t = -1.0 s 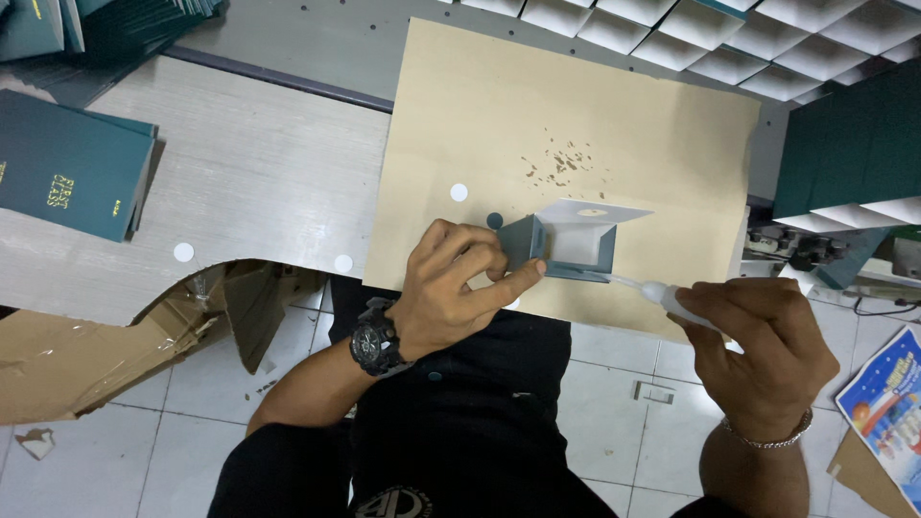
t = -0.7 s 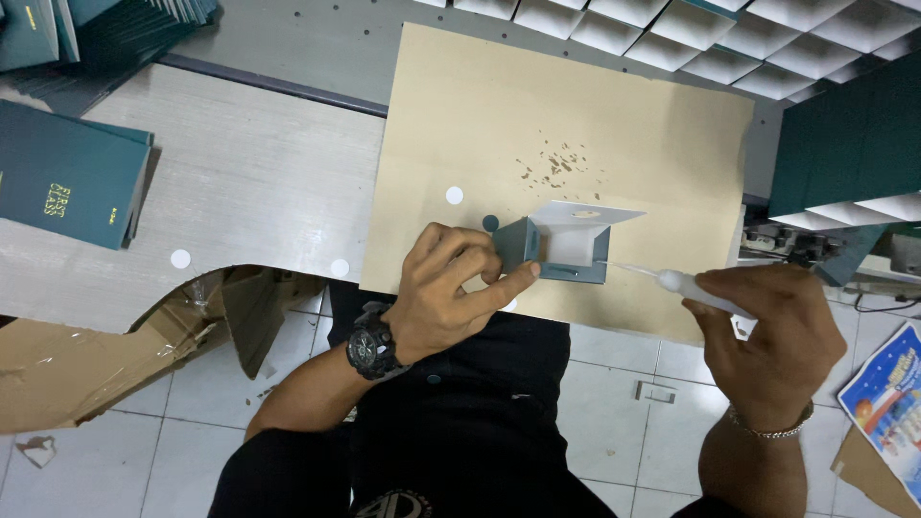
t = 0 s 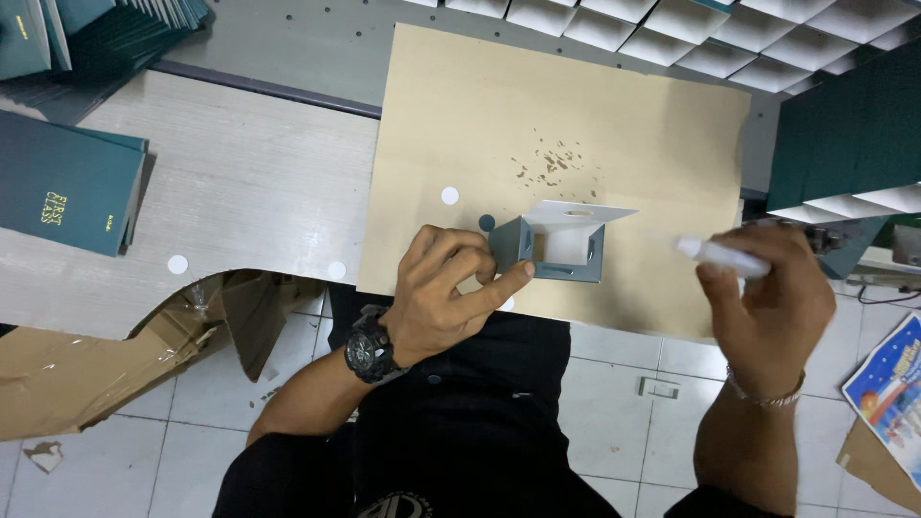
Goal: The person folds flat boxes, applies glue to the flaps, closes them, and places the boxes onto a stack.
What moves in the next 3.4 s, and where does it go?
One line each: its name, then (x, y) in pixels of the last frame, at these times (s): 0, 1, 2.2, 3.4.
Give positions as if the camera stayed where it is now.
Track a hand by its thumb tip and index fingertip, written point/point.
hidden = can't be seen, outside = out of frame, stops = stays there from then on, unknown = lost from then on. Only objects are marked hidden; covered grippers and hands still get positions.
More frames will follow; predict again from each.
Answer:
white glue bottle: (724, 258) (627, 241) hidden hidden
left hand: (500, 250)/(532, 267) (509, 264)/(532, 266) (524, 276)/(514, 259) (526, 268)/(540, 265)
right hand: (704, 256)/(725, 244) (628, 218)/(582, 214) (569, 283)/(554, 260) (570, 277)/(577, 269)

